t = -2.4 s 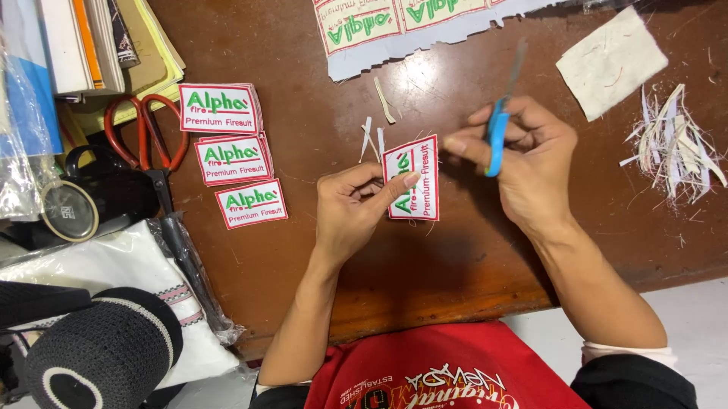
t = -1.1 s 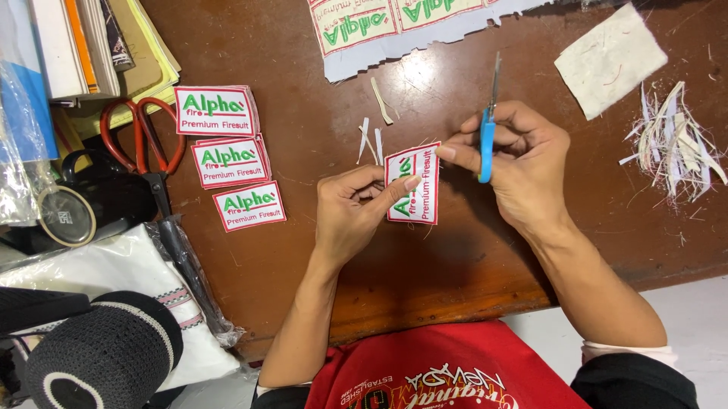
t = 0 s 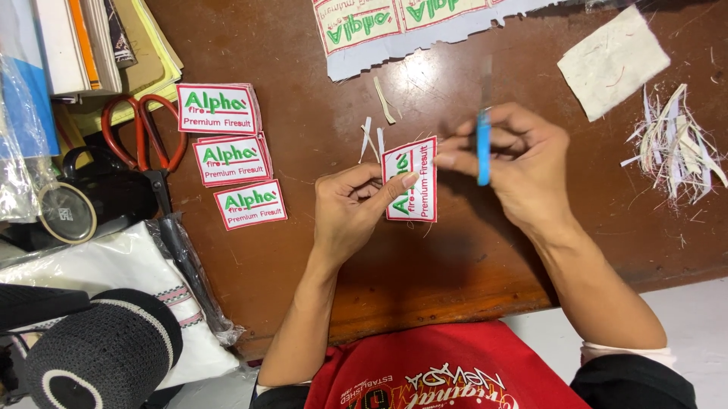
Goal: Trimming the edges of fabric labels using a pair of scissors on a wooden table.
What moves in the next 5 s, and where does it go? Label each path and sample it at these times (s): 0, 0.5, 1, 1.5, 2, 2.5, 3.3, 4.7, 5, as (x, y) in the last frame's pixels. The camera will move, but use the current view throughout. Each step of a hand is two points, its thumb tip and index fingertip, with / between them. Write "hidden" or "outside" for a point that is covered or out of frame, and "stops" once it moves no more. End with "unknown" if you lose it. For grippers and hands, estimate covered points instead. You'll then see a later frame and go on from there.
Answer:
embroidered Alpha fabric label: (411, 181) (408, 180) (407, 177) (391, 175) (399, 155) (336, 142) (318, 142) stops
small blue-handled scissors: (485, 120) (495, 118) (472, 137) (498, 131) (474, 159) (425, 179) (409, 197) stops
left hand: (410, 179)/(409, 180) (408, 180)/(405, 178) (407, 178)/(403, 181) (385, 176)/(394, 172) (356, 172)/(346, 116) (379, 167)/(368, 156) (367, 164)/(352, 153) stops
right hand: (443, 161)/(464, 129) (453, 156)/(478, 125) (435, 179)/(459, 145) (450, 172)/(455, 152) (424, 182)/(446, 153) (402, 226)/(407, 195) (401, 244)/(397, 220) (397, 240)/(399, 220) (394, 240)/(397, 222)

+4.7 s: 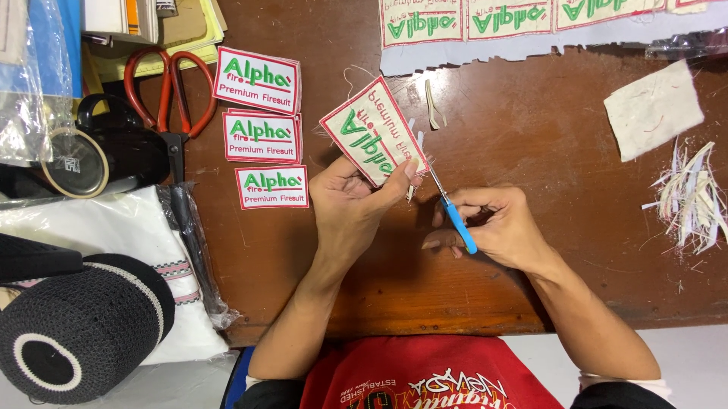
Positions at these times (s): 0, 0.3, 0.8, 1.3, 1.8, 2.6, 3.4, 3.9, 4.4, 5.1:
embroidered Alpha fabric label: (373, 136) (372, 135) (375, 137) (379, 139) (379, 138) (384, 139) stops
left hand: (421, 169)/(403, 148) (419, 167)/(402, 148) (424, 167)/(408, 154) (426, 170)/(412, 155) (425, 171)/(411, 157) (429, 172)/(415, 160) (433, 176)/(418, 163) (415, 163)/(404, 152) (423, 171)/(411, 157) (422, 168)/(411, 157)

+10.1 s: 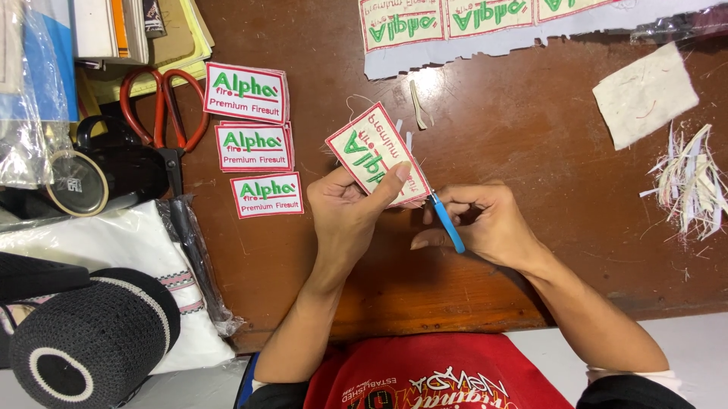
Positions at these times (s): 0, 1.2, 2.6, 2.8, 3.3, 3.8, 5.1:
embroidered Alpha fabric label: (377, 156) (382, 159) (425, 200) (427, 200) (425, 196) (383, 157) (409, 200)
small blue-handled scissors: (437, 203) (438, 201) (493, 167) (490, 171) (484, 176) (483, 171) (490, 161)
left hand: (415, 169)/(401, 157) (422, 170)/(410, 160) (443, 192)/(448, 181) (447, 194)/(453, 185) (446, 188)/(450, 181) (411, 173)/(396, 165) (437, 206)/(427, 192)
right hand: (413, 244)/(422, 228) (414, 239)/(424, 228) (458, 194)/(458, 179) (457, 203)/(457, 193) (451, 207)/(456, 199) (447, 204)/(446, 171) (450, 188)/(451, 165)

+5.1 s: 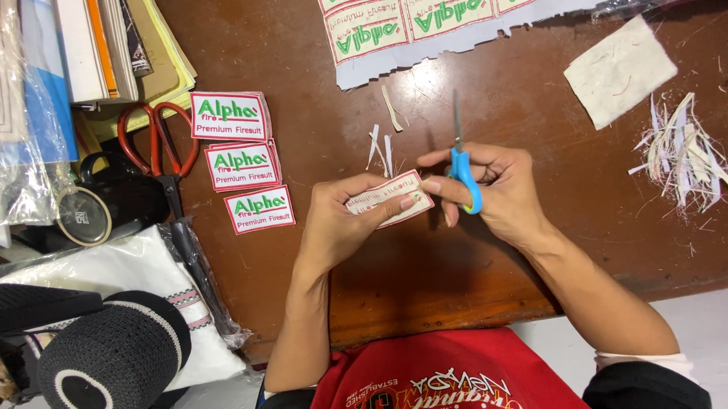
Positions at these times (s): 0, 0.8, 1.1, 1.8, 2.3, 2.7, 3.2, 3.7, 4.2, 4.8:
embroidered Alpha fabric label: (387, 201) (356, 197) (348, 201) (340, 202) (341, 202) (341, 202) (339, 201) (340, 199) stops
small blue-handled scissors: (460, 155) (431, 203) (426, 211) (419, 214) (416, 213) (413, 213) (414, 214) (412, 212) stops
left hand: (415, 204)/(404, 192) (372, 184)/(361, 176) (369, 191)/(360, 180) (368, 192)/(353, 175) (369, 190)/(355, 173) (365, 188)/(353, 172) (364, 187)/(350, 172) (362, 186)/(350, 168) (366, 187)/(354, 165) (368, 186)/(356, 164)
right hand: (424, 186)/(424, 163) (420, 249)/(419, 224) (418, 260)/(422, 240) (415, 260)/(419, 242) (409, 257)/(415, 240) (408, 259)/(415, 244) (404, 256)/(411, 241) (402, 253)/(408, 238) (402, 252)/(408, 236) (399, 247)/(406, 233)

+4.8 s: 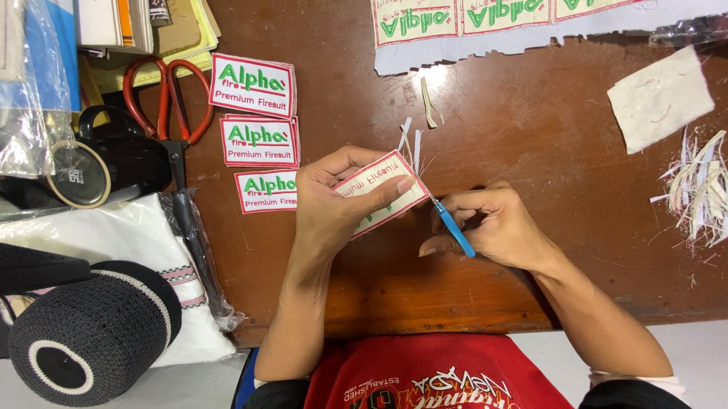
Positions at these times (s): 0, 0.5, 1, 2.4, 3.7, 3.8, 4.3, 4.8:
left hand: (405, 183)/(392, 157) (407, 186)/(396, 160) (411, 182)/(398, 160) (415, 185)/(403, 163) (416, 179)/(409, 164) (419, 178)/(411, 163) (418, 181)/(413, 165) (421, 183)/(415, 167)

